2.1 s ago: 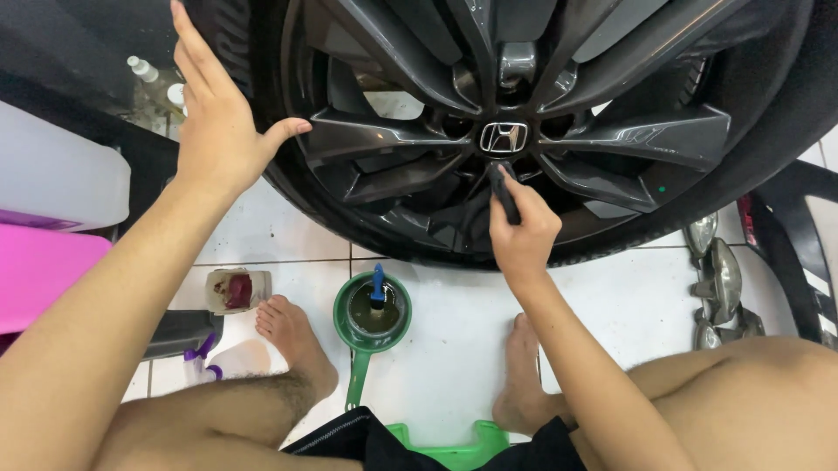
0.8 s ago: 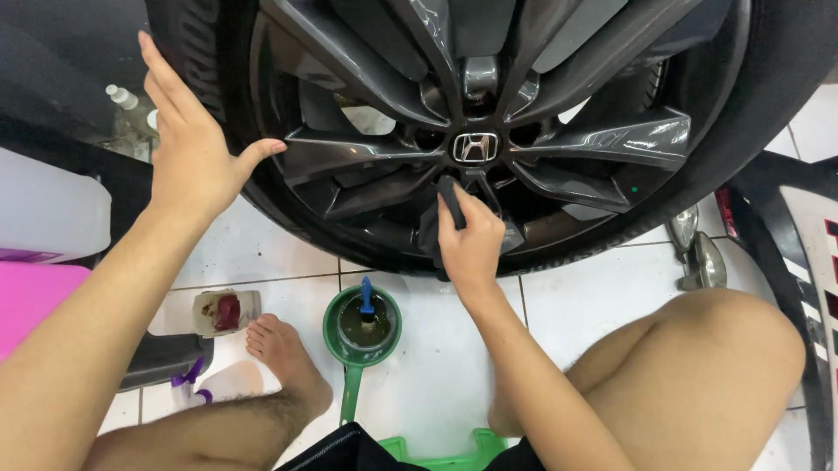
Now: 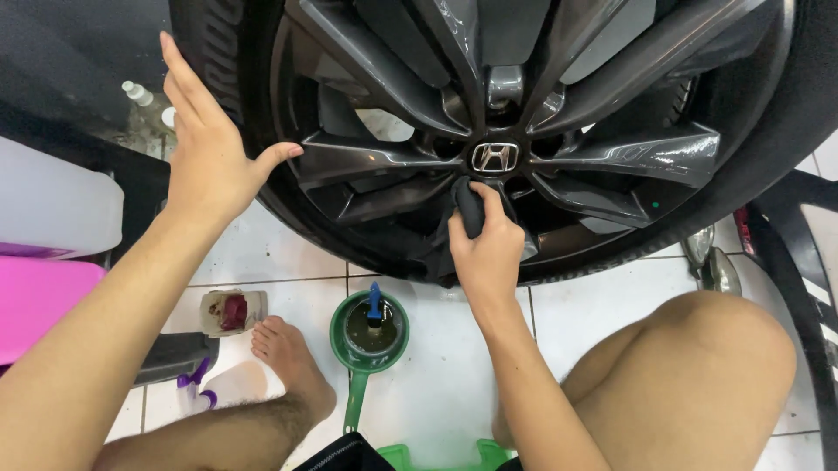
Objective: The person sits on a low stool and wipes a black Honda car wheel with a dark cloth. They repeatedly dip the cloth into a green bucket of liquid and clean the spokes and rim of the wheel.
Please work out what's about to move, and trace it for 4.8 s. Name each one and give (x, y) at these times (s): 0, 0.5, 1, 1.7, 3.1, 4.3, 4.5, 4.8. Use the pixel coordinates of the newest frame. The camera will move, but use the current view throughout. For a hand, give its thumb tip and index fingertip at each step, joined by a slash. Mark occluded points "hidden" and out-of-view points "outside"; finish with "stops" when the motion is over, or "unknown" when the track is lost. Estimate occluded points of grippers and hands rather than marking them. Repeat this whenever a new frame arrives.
dark cloth: (463, 213) (429, 212) (469, 209) (470, 191) (465, 219) (466, 212) (444, 226) (434, 228)
right hand: (458, 214)/(470, 184) (460, 200)/(459, 191) (464, 213)/(467, 184) (462, 213)/(477, 222) (455, 192)/(446, 187) (469, 207)/(479, 226) (462, 209)/(456, 197) (449, 208)/(451, 194)

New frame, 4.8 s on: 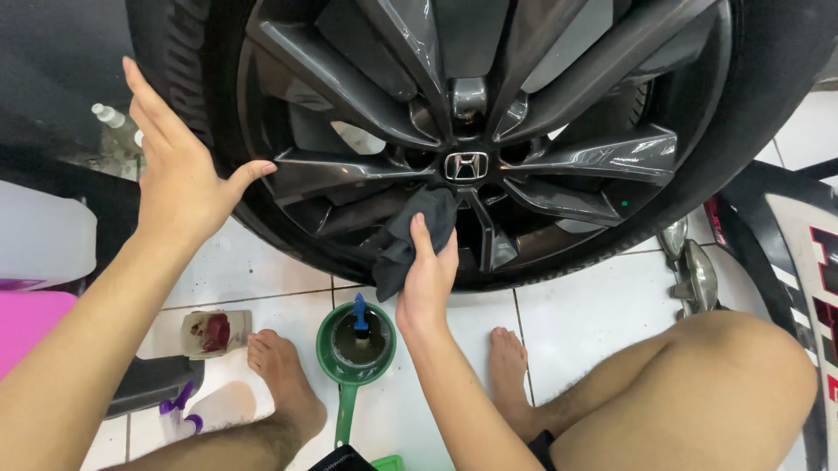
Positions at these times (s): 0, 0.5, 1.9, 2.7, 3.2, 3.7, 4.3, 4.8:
dark cloth: (412, 235) (424, 222) (438, 234) (434, 217) (431, 217) (497, 211) (461, 221) (479, 219)
right hand: (425, 215)/(428, 201) (441, 213)/(446, 224) (453, 260)/(437, 212) (433, 222)/(431, 209) (435, 225)/(443, 208) (492, 222)/(496, 193) (488, 191)/(479, 187) (476, 220)/(485, 198)

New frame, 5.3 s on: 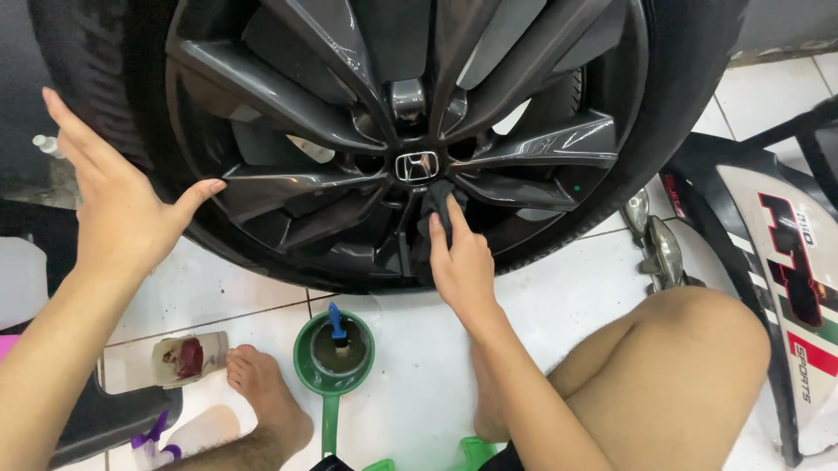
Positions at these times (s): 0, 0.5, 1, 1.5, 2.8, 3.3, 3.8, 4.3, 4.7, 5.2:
dark cloth: (436, 213) (434, 209) (440, 194) (434, 203) (465, 232) (438, 208) (427, 237) (466, 207) (494, 216) (504, 239)
left hand: (222, 178)/(52, 98) (221, 178)/(46, 97) (221, 180)/(49, 99) (220, 182)/(46, 100) (225, 181)/(48, 100) (223, 181)/(52, 100) (221, 180)/(47, 99) (219, 181)/(47, 100) (218, 182)/(47, 103) (215, 182)/(59, 115)
right hand: (436, 219)/(447, 192) (423, 201)/(446, 194) (457, 220)/(451, 211) (428, 216)/(441, 199) (457, 201)/(457, 228) (433, 206)/(434, 208) (446, 198)/(450, 226) (452, 213)/(474, 181) (481, 220)/(500, 191) (499, 232)/(500, 212)

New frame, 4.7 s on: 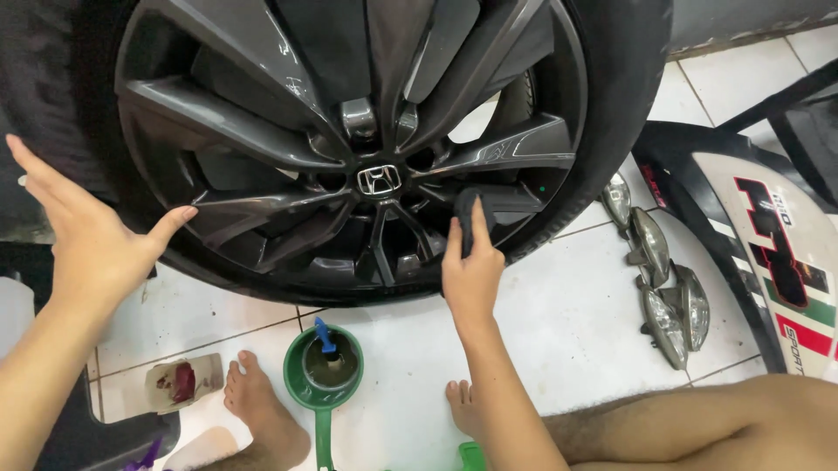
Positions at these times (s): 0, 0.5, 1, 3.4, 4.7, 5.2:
dark cloth: (465, 218) (476, 240) (491, 220) (478, 233) (464, 250) (486, 246)
left hand: (192, 205)/(16, 144) (188, 206)/(30, 154) (182, 208)/(61, 179) (168, 205)/(110, 212) (174, 205)/(115, 203) unknown
right hand: (452, 223)/(470, 193) (470, 234)/(471, 214) (488, 222)/(501, 188) (476, 230)/(505, 212) (459, 261)/(471, 223) (470, 268)/(485, 225)

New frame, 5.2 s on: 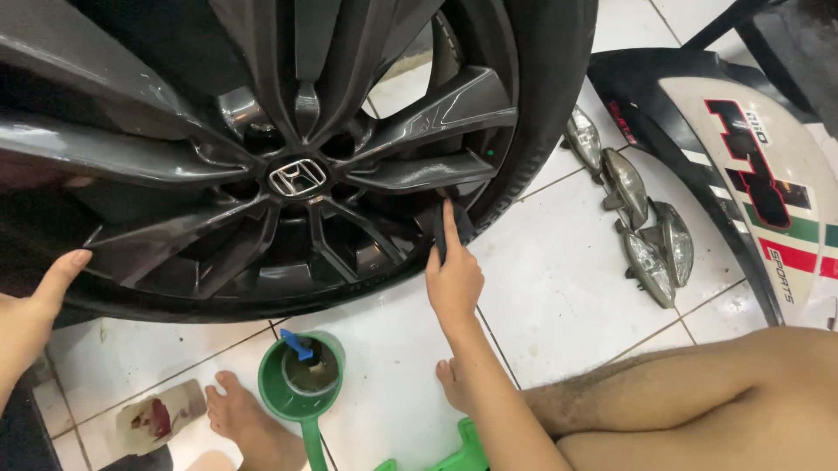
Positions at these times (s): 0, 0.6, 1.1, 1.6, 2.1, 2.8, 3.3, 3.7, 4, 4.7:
dark cloth: (446, 228) (377, 258) (371, 250) (399, 257) (408, 262) (392, 256) (384, 246) (335, 236) (315, 244) (342, 278)
right hand: (434, 255)/(441, 205) (370, 258)/(383, 211) (362, 261)/(382, 218) (387, 261)/(411, 228) (392, 268)/(415, 239) (375, 264)/(399, 234) (368, 253)/(393, 222) (326, 249)/(329, 212) (318, 267)/(313, 228) (335, 280)/(345, 245)

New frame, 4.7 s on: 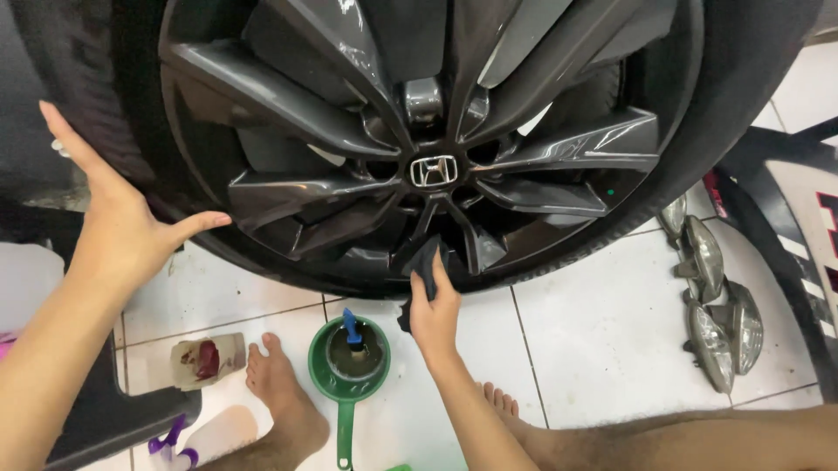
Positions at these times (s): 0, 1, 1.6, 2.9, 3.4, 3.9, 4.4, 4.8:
dark cloth: (423, 268) (431, 269) (432, 272) (463, 266) (443, 272) (425, 277) (417, 287) (402, 302)
left hand: (225, 213)/(38, 110) (236, 206)/(47, 115) (233, 202)/(61, 120) (230, 202)/(46, 119) (237, 204)/(44, 116) (238, 208)/(44, 122) (235, 209)/(54, 120) (241, 205)/(53, 118)
right hand: (417, 268)/(432, 237) (428, 261)/(426, 256) (430, 286)/(442, 256) (467, 251)/(475, 276) (444, 249)/(449, 274) (420, 278)/(421, 241) (414, 291)/(430, 258) (396, 307)/(420, 274)

